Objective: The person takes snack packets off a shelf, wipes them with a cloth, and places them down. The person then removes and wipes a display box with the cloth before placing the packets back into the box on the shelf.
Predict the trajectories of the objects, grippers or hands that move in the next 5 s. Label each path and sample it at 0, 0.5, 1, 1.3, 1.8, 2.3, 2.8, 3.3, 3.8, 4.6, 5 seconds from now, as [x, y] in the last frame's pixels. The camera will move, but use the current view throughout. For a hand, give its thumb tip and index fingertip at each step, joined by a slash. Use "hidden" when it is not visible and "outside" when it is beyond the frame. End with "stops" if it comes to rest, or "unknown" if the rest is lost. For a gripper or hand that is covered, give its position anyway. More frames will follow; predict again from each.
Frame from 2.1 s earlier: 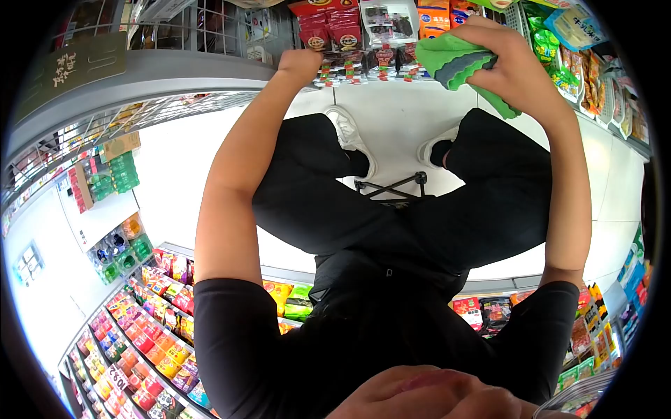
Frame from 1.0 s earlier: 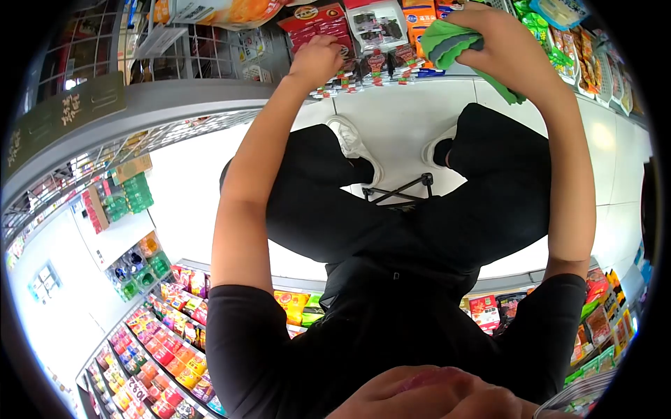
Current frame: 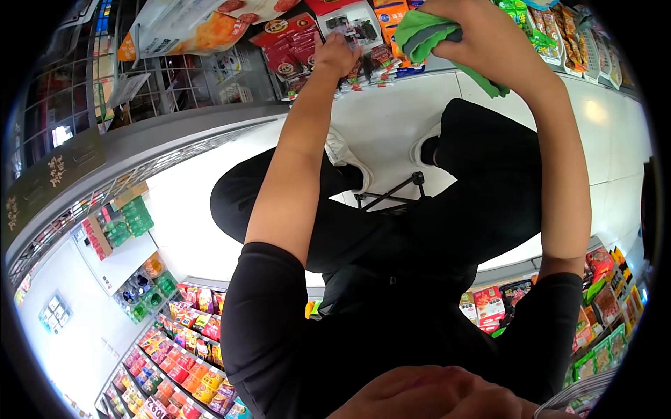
green and gray cloth: [430, 40] [430, 35] [426, 35] [430, 42] [442, 86] [420, 73] [377, 97] [378, 87] [365, 97] [375, 98] [381, 97]
clear seed packet with red label: [341, 31] [340, 29] [329, 30] [302, 46] [325, 82] [314, 80] [338, 138] stops
left hand: [362, 50]/[343, 41] [367, 46]/[345, 33] [342, 35]/[331, 24] [298, 54]/[296, 37] [315, 82]/[311, 63] [295, 59]/[308, 53] [327, 93]/[349, 95] [306, 92]/[365, 88] [315, 94]/[367, 86] [318, 94]/[369, 91] [319, 95]/[366, 92]
right hand: [442, 48]/[432, 22] [437, 47]/[430, 20] [433, 45]/[423, 22] [441, 51]/[423, 16] [442, 91]/[430, 69] [423, 77]/[405, 52] [395, 98]/[356, 64] [401, 90]/[363, 59] [387, 99]/[340, 74] [394, 94]/[349, 75] [403, 96]/[355, 80]

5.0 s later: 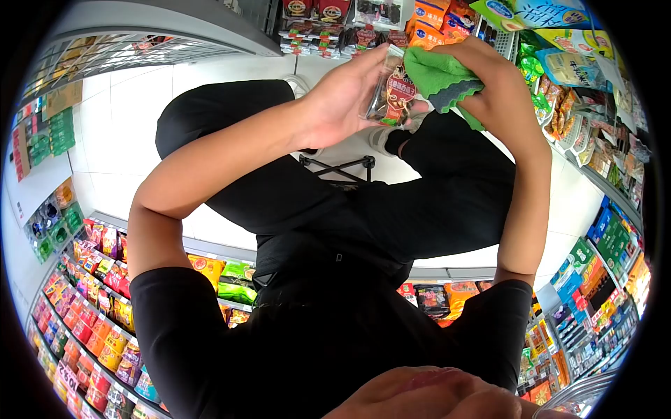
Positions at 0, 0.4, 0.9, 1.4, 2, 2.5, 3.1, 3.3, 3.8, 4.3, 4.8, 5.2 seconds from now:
green and gray cloth: [441, 80] [439, 81] [411, 98] [424, 83] [412, 97] [416, 86] [418, 90] [404, 108] [414, 95] [416, 94] [409, 98] [416, 93]
clear seed packet with red label: [395, 90] [393, 85] [387, 92] [397, 90] [391, 72] [393, 77] [393, 72] [394, 67] [392, 62] [386, 54] [387, 55] [385, 61]
left hand: [389, 42]/[420, 66] [382, 39]/[414, 70] [388, 46]/[409, 68] [386, 44]/[412, 67] [379, 37]/[409, 62] [385, 39]/[414, 60] [378, 36]/[411, 58] [372, 35]/[408, 56] [368, 31]/[409, 48] [355, 20]/[403, 33] [359, 25]/[408, 42] [385, 36]/[409, 51]
right hand: [456, 89]/[432, 52] [454, 89]/[436, 53] [430, 104]/[410, 72] [443, 89]/[427, 52] [429, 103]/[409, 67] [434, 99]/[414, 62] [436, 100]/[415, 65] [428, 114]/[400, 80] [435, 103]/[413, 70] [438, 99]/[416, 64] [434, 103]/[401, 66] [436, 100]/[411, 59]

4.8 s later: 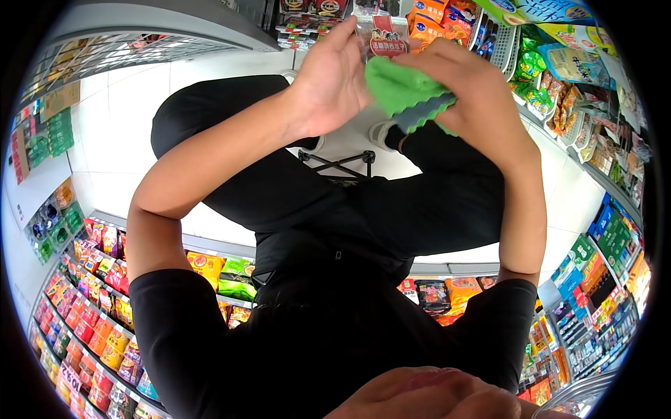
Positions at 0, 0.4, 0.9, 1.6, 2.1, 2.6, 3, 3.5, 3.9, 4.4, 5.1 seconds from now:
green and gray cloth: [408, 92] [415, 87] [442, 69] [444, 56] [439, 60] [425, 76] [428, 70] [436, 70] [446, 66] [462, 63] [457, 60]
clear seed packet with red label: [385, 48] [383, 54] [370, 52] [370, 28] [362, 27] [365, 24] [363, 21] [364, 23] [369, 25] [390, 32] [395, 42]
left hand: [355, 18]/[407, 35] [382, 28]/[408, 44] [360, 39]/[375, 41] [382, 30]/[389, 31] [382, 31]/[386, 30] [378, 30]/[390, 30] [380, 23]/[390, 21] [381, 27]/[393, 25] [386, 29]/[397, 26] [398, 36]/[409, 29] [408, 49]/[397, 40]
right hand: [434, 97]/[400, 60] [437, 95]/[410, 52] [460, 81]/[439, 35] [457, 73]/[441, 24] [451, 74]/[435, 25] [443, 86]/[420, 37] [443, 84]/[421, 31] [453, 80]/[432, 30] [463, 78]/[439, 27] [478, 71]/[458, 26] [480, 74]/[448, 27]

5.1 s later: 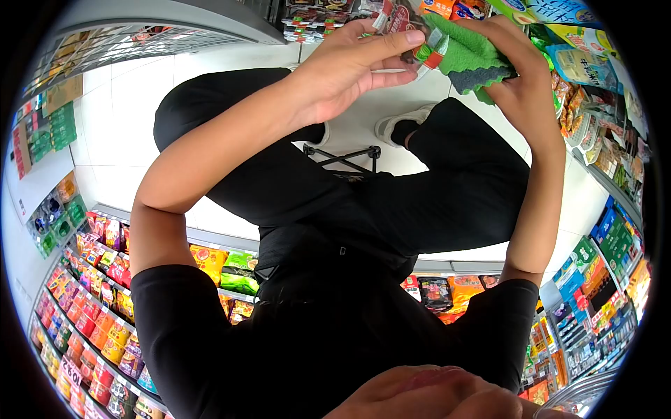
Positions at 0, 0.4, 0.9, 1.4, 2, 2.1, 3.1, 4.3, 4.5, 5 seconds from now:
green and gray cloth: [470, 57] [439, 74] [437, 80] [463, 62] [456, 62] [455, 62] [460, 66] [445, 76] [455, 79] [456, 75]
clear seed packet with red label: [407, 36] [392, 47] [400, 48] [409, 63] [410, 74] [410, 75] [414, 81] [407, 83] [410, 74] [408, 70]
left hand: [420, 43]/[408, 35] [390, 45]/[411, 48] [397, 26]/[414, 31] [416, 56]/[430, 46] [421, 66]/[433, 51] [420, 67]/[433, 52] [418, 78]/[433, 68] [414, 67]/[427, 56] stops
right hand: [492, 72]/[461, 23] [461, 86]/[429, 42] [460, 89]/[428, 47] [488, 75]/[464, 28] [484, 79]/[459, 30] [482, 76]/[459, 28] [486, 81]/[461, 34] [473, 89]/[442, 38] [485, 91]/[457, 49] [478, 87]/[455, 43]

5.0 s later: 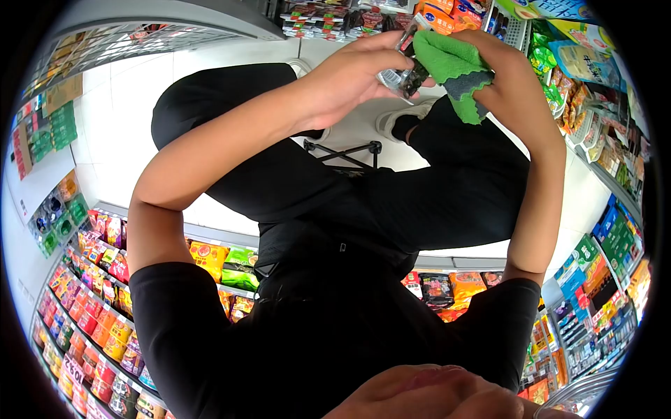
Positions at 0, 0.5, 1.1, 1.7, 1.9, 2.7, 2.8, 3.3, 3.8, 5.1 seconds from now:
green and gray cloth: [456, 69] [455, 65] [428, 81] [407, 93] [423, 88] [416, 88] [413, 89] [430, 86] [440, 76] [431, 85]
clear seed packet with red label: [407, 64] [409, 65] [399, 48] [404, 43] [406, 37] [404, 35] [405, 35] [399, 35] [394, 36] [393, 36]
left hand: [410, 57]/[428, 51] [410, 50]/[433, 54] [396, 20]/[421, 33] [400, 27]/[421, 38] [401, 32]/[417, 32] [399, 28]/[413, 25] [402, 32]/[416, 29] [391, 24]/[412, 21] [385, 21]/[412, 20] [383, 20]/[407, 23]
right hand: [480, 81]/[456, 37] [483, 79]/[459, 34] [450, 83]/[421, 40] [434, 93]/[407, 64] [441, 91]/[421, 56] [431, 88]/[410, 58] [432, 90]/[408, 60] [443, 91]/[418, 54] [453, 82]/[430, 42] [448, 84]/[425, 46]

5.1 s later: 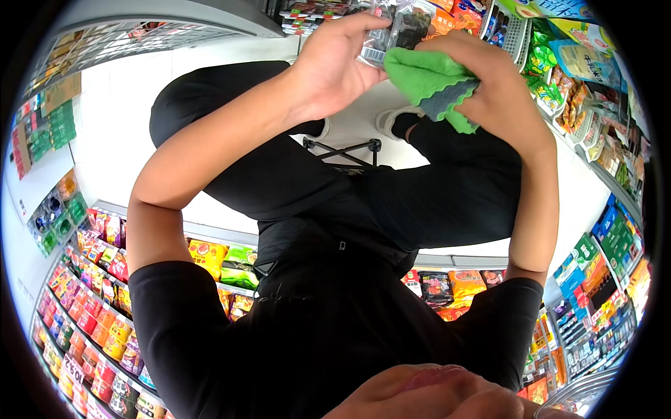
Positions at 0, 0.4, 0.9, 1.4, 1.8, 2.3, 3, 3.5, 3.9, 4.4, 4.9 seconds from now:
green and gray cloth: [433, 83] [449, 62] [456, 49] [467, 44] [471, 43] [471, 45] [478, 42] [481, 44] stops
clear seed packet with red label: [395, 34] [390, 44] [398, 52] [400, 51] [396, 42] [386, 18] outside outside [310, 2] [325, 8] [334, 10]
left hand: [385, 18]/[409, 21] [385, 19]/[405, 24] [403, 26]/[416, 35] [407, 28]/[420, 40] [404, 18]/[415, 31] [388, 26]/[398, 14] outside [299, 1]/outside [297, 7]/outside [318, 14]/[325, 5] [325, 16]/[333, 6]
right hand: [450, 83]/[427, 44] [461, 71]/[440, 31] [470, 64]/[453, 18] [483, 63]/[467, 15] [490, 59]/[473, 11] [483, 50]/[478, 17] [486, 47]/[482, 21] [490, 50]/[486, 25] stops

